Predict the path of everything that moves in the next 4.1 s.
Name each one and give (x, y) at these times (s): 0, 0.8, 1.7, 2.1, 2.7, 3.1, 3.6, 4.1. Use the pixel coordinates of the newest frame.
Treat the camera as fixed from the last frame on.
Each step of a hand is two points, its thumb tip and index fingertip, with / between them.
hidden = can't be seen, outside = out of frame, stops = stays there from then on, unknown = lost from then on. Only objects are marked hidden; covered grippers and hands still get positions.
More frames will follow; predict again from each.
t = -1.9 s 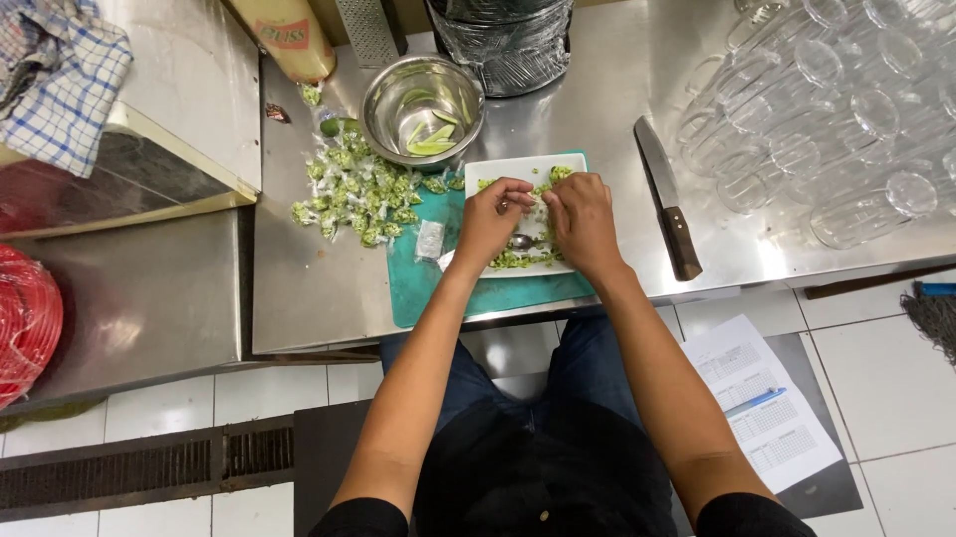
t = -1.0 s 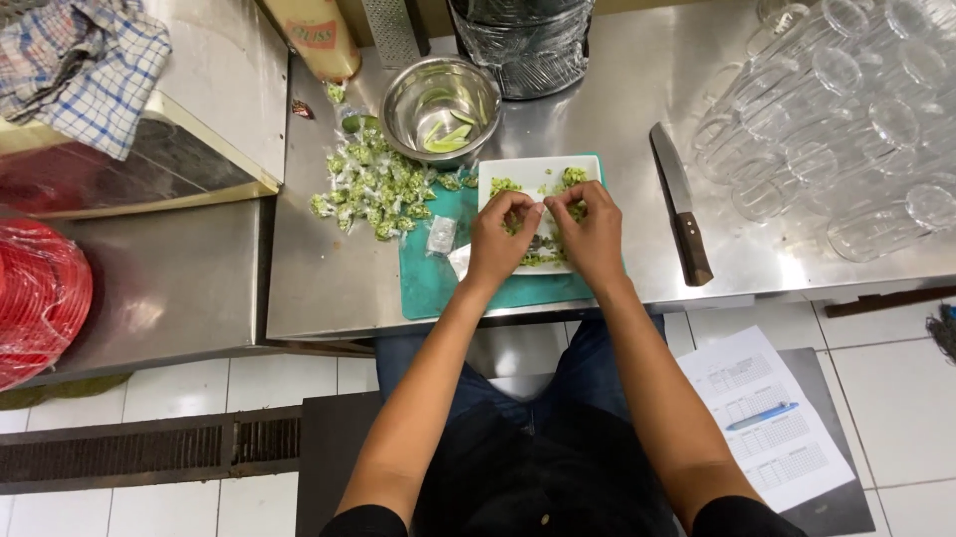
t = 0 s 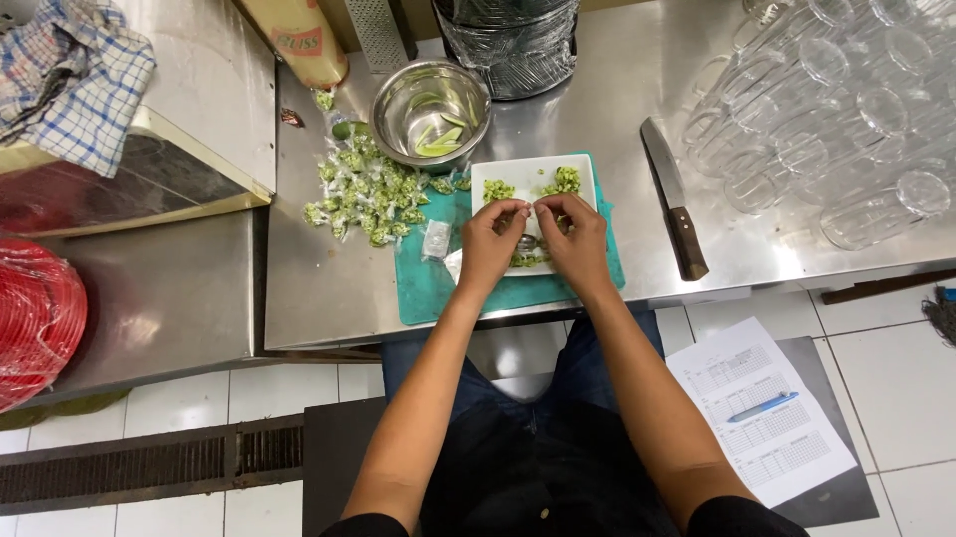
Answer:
left hand: (525, 212)/(529, 205) (522, 212)/(528, 211) (519, 214)/(530, 205) (520, 212)/(527, 205) (525, 208)/(531, 223) (535, 216)/(536, 212) (522, 214)/(527, 207) (523, 220)/(528, 229)
right hand: (540, 205)/(533, 207) (542, 212)/(539, 209) (530, 213)/(537, 219) (538, 218)/(541, 207) (539, 225)/(541, 200) (548, 215)/(549, 192) (543, 226)/(542, 197) (556, 223)/(544, 198)

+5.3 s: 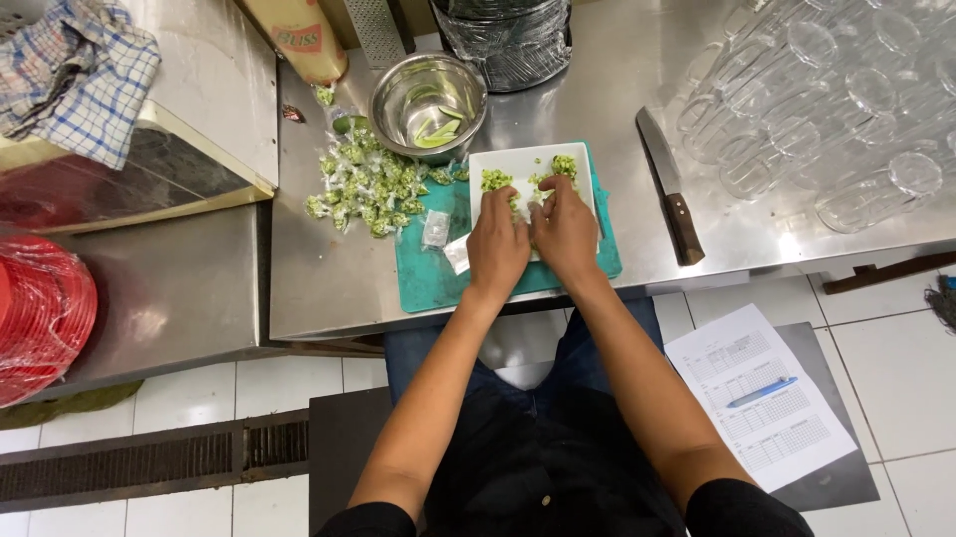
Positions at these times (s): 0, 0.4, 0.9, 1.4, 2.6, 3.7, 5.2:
small clear plastic bag: (523, 204) (524, 207) (523, 215) (530, 213) (531, 211) (524, 210) (496, 205)
metal spoon: (532, 229) (532, 229) (532, 229) (532, 229) (532, 229) (532, 229) (529, 209)
left hand: (520, 220)/(516, 190) (518, 220)/(513, 194) (508, 209)/(507, 175) (519, 210)/(520, 204) (525, 206)/(526, 203) (520, 209)/(518, 197) (489, 197)/(492, 189)
right hand: (535, 208)/(542, 190) (532, 222)/(535, 199) (544, 215)/(538, 207) (548, 208)/(545, 193) (544, 202)/(552, 195) (553, 213)/(529, 208) (546, 206)/(539, 208)

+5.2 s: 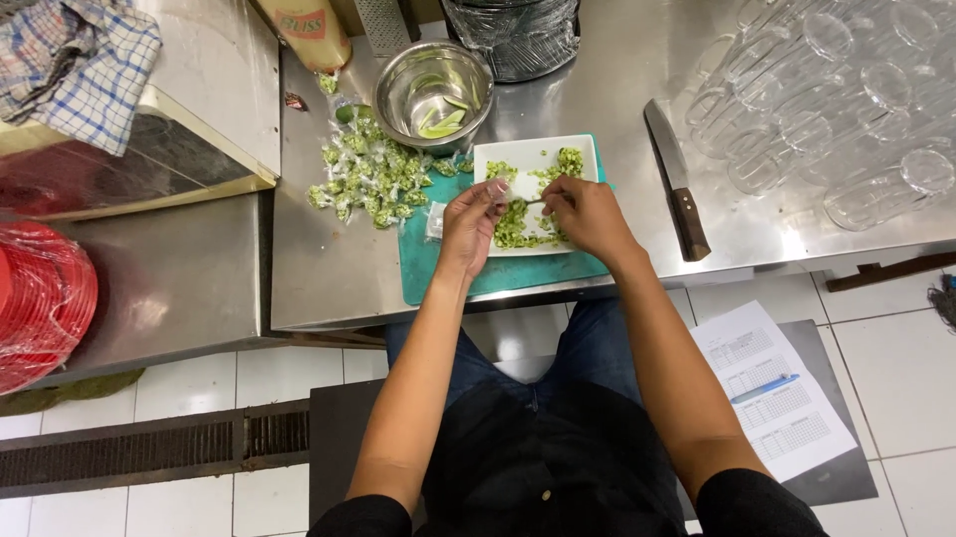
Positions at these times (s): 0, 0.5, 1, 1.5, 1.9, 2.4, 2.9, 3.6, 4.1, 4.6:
small clear plastic bag: (502, 197) (503, 194) (507, 197) (518, 199) (519, 201) (510, 197) (505, 197) (513, 198) stops
metal spoon: (535, 201) (554, 193) (581, 168) (550, 176) (543, 179) (587, 157) (545, 212) (581, 163) (538, 184) (548, 167)
left hand: (495, 188)/(497, 181) (495, 185)/(499, 178) (505, 187)/(510, 179) (518, 190)/(523, 187) (522, 196)/(523, 188) (506, 191)/(512, 181) (500, 187)/(507, 179) (512, 192)/(516, 184) (524, 196)/(527, 186) (517, 193)/(524, 187)
right hand: (552, 199)/(545, 201) (580, 182)/(565, 183) (617, 151)/(600, 156) (563, 157)/(548, 172) (554, 160)/(540, 175) (616, 138)/(600, 151) (563, 195)/(551, 204) (618, 140)/(599, 147) (549, 162)/(538, 178) (565, 152)/(558, 161)

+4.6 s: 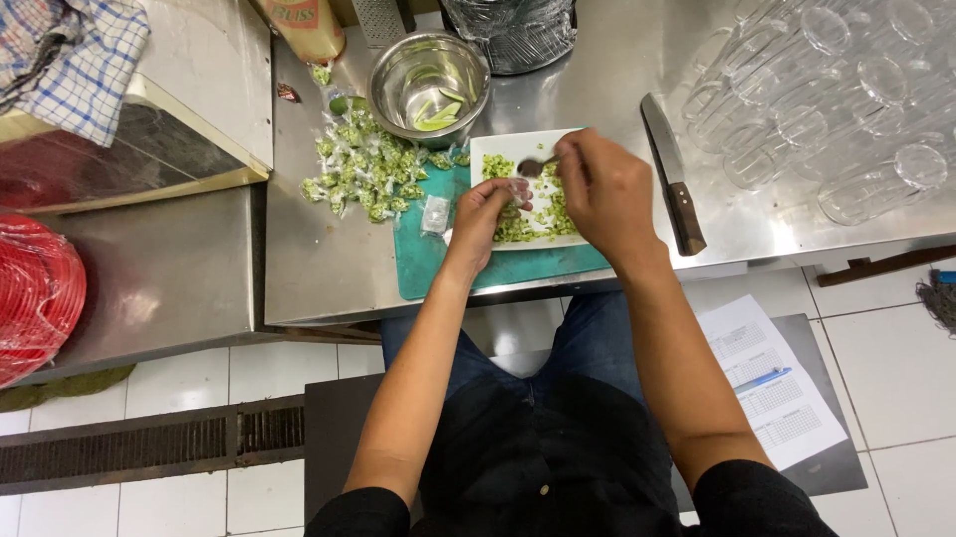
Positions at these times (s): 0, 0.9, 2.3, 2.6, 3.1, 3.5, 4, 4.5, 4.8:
small clear plastic bag: (517, 192) (514, 192) (531, 201) (541, 199) (541, 191) (534, 216) (535, 196) (530, 192) (556, 207)
metal spoon: (548, 161) (581, 185) stops
left hand: (515, 188)/(522, 181) (518, 188)/(518, 176) (547, 217)/(554, 208) (536, 207)/(553, 216) (532, 205)/(546, 218) (531, 217)/(525, 227) (530, 208)/(527, 206) (531, 182)/(534, 171) (542, 196)/(548, 189)
right hand: (565, 146)/(558, 155) (551, 183)/(564, 167) (526, 186)/(521, 188) (547, 164)/(537, 169) (563, 158)/(547, 160) (545, 208)/(550, 216) (541, 183)/(552, 223) (532, 191)/(532, 206) (539, 206)/(533, 208)

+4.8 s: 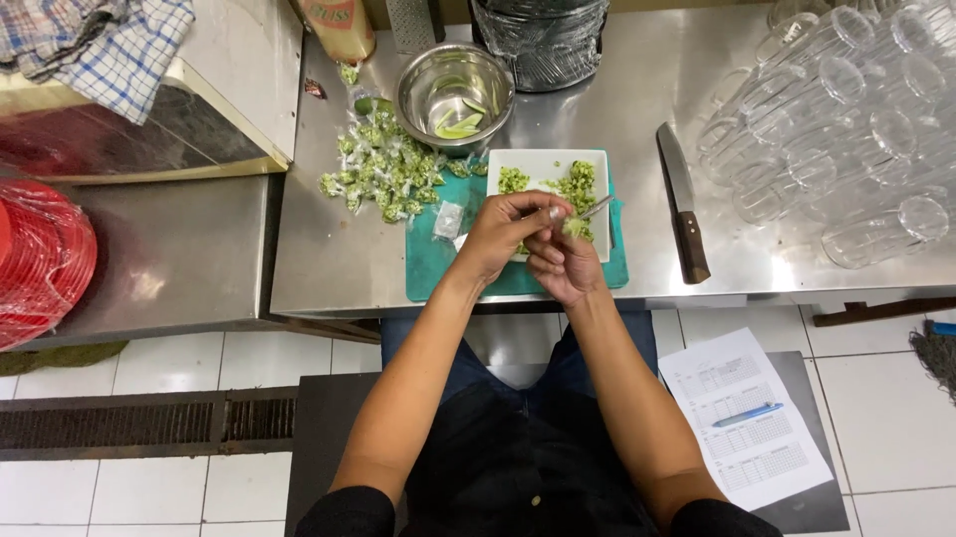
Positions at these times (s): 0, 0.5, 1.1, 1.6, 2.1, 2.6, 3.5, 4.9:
small clear plastic bag: (572, 225) (562, 272) (533, 222) (525, 234) (525, 221) (530, 227) (537, 229) (538, 233)
left hand: (561, 214)/(567, 207) (561, 273)/(569, 265) (530, 214)/(530, 209) (524, 229)/(529, 225) (529, 216)/(527, 211) (535, 221)/(533, 215) (539, 222)/(535, 223) (540, 220)/(554, 216)
right hand: (554, 223)/(549, 224) (553, 255)/(549, 255) (535, 213)/(533, 214) (530, 219)/(530, 217) (531, 222)/(535, 216) (538, 224)/(537, 224) (536, 226)/(531, 224) (551, 216)/(551, 220)

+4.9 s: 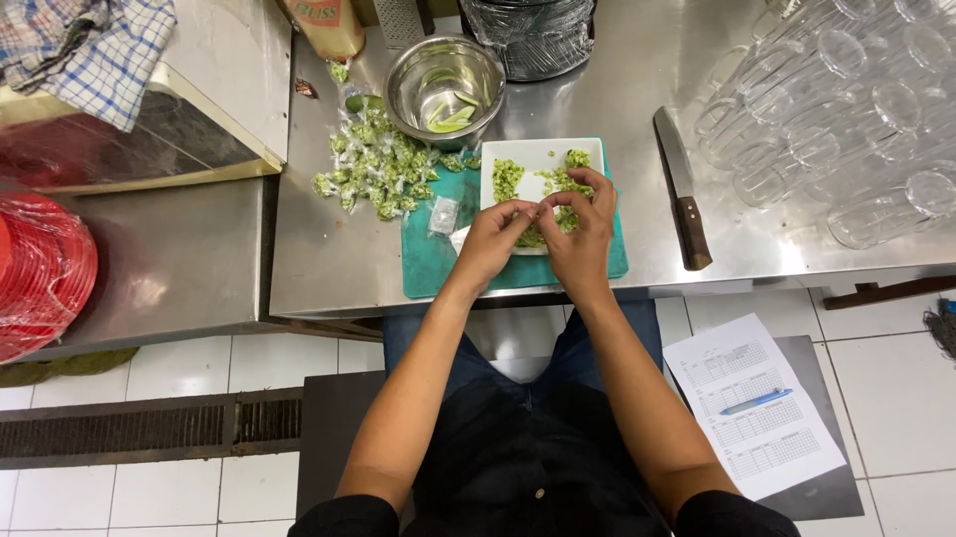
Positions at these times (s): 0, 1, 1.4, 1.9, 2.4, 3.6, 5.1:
small clear plastic bag: (532, 224) (461, 209) hidden hidden hidden hidden hidden
small clear plastic bag: (444, 215) (444, 215) (444, 215) (445, 212) (474, 211) (521, 239) (518, 240)
left hand: (533, 210)/(548, 206) (453, 202)/(447, 199) (361, 200)/(360, 192) (442, 220)/(427, 204) (470, 221)/(454, 200) (519, 239)/(506, 208) (515, 229)/(526, 216)
right hand: (544, 206)/(545, 210) (591, 213)/(585, 202) (584, 214)/(578, 205) (571, 215)/(563, 208) (556, 213)/(548, 211) (526, 229)/(530, 226) (531, 229)/(531, 232)

